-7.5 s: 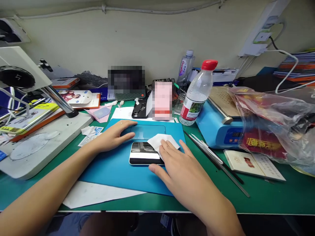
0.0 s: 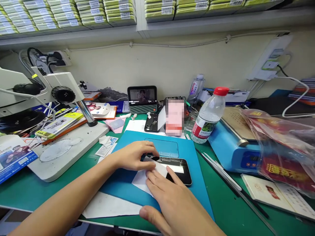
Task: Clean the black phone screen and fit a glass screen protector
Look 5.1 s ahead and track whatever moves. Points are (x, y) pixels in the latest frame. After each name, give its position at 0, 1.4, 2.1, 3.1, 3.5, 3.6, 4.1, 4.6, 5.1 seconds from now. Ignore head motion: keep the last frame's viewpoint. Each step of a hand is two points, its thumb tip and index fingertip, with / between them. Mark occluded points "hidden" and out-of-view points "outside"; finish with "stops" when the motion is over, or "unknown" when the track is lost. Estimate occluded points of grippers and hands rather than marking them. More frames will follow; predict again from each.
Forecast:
white cleaning wipe: (147, 177) (157, 174) (158, 157) (178, 160) (151, 158) (147, 163) (171, 175) (176, 159) (150, 163)
left hand: (158, 166)/(160, 157) (158, 162)/(163, 147) (153, 147)/(158, 143) (155, 149)/(157, 142) (152, 144)/(156, 142) (152, 145)/(156, 142) (153, 149)/(155, 143) (152, 149)/(153, 139) (149, 146)/(152, 140)
right hand: (139, 207)/(140, 184) (151, 209)/(151, 182) (137, 190)/(149, 159) (165, 188)/(172, 161) (128, 189)/(141, 160) (124, 196)/(137, 166) (157, 218)/(164, 180) (160, 186)/(167, 158) (131, 199)/(141, 167)

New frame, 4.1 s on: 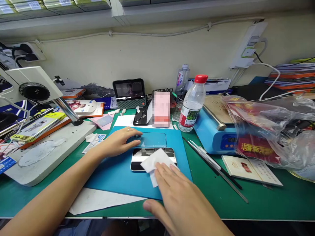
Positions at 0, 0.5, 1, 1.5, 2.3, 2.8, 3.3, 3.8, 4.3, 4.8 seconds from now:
white cleaning wipe: (158, 164) (163, 149) (137, 154) (157, 162) (171, 161) (170, 142) (172, 144) (168, 143) (174, 142) (174, 142)
glass screen protector: (152, 140) (152, 140) (152, 140) (150, 140) (150, 142) (149, 142) (151, 139) (154, 144) stops
left hand: (140, 142)/(143, 136) (139, 141)/(141, 132) (136, 139)/(140, 133) (140, 142)/(136, 132) (136, 147)/(139, 133) (135, 147)/(140, 133) (135, 143)/(145, 130) (143, 143)/(151, 143) (145, 150)/(152, 140) (146, 152)/(154, 141)
right hand: (143, 203)/(151, 169) (146, 175)/(154, 149) (118, 191)/(129, 159) (153, 184)/(151, 175) (176, 166)/(169, 167) (166, 158)/(172, 142) (164, 148)/(171, 132) (171, 145)/(165, 137) (170, 147)/(165, 138) (164, 149)/(170, 135)

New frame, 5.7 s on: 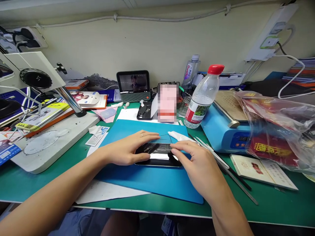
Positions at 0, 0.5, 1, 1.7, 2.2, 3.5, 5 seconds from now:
glass screen protector: (159, 144) (161, 153) (158, 153) stops
left hand: (150, 157)/(161, 139) (155, 168)/(168, 141) (137, 169)/(145, 138) (138, 164)/(143, 144) (138, 163)/(142, 145) stops
right hand: (174, 148)/(168, 148) (175, 162)/(176, 135) (173, 160)/(172, 135) (172, 161)/(172, 138) stops

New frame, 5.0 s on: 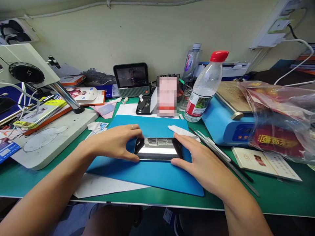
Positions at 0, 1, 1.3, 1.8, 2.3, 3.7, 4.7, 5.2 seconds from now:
white cleaning wipe: (182, 132) (182, 132) (182, 132) (182, 132) (182, 132) (182, 132) (165, 148) (154, 140)
right hand: (172, 157)/(173, 132) (136, 154)/(134, 150) (137, 154)/(136, 151) (170, 154)/(165, 149) (187, 149)/(178, 148) (181, 144)/(175, 147) (172, 155)/(166, 159) (146, 158)/(147, 154)

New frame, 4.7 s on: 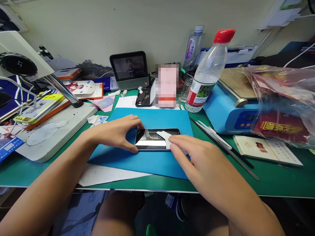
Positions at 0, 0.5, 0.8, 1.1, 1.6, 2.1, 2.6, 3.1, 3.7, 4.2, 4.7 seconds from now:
white cleaning wipe: (166, 138) (155, 130) (149, 133) (144, 140) (169, 136) (167, 133) (168, 141) (146, 138) (150, 132) (170, 131) (160, 127)
left hand: (138, 150)/(143, 131) (138, 150)/(143, 131) (138, 149)/(142, 132) (138, 150)/(144, 131) (138, 149)/(143, 131) (138, 149)/(143, 131) (138, 149)/(142, 131) (137, 142)/(142, 130) (142, 128)/(139, 130) (143, 124)/(143, 126) (145, 124)/(146, 127)
right hand: (173, 143)/(167, 148) (147, 148)/(149, 144) (134, 156)/(139, 148) (133, 168)/(139, 162) (176, 138)/(172, 147) (163, 148)/(157, 146) (168, 154)/(169, 169) (142, 155)/(139, 155) (136, 151)/(139, 140) (166, 141)/(163, 140) (140, 146)/(146, 132)

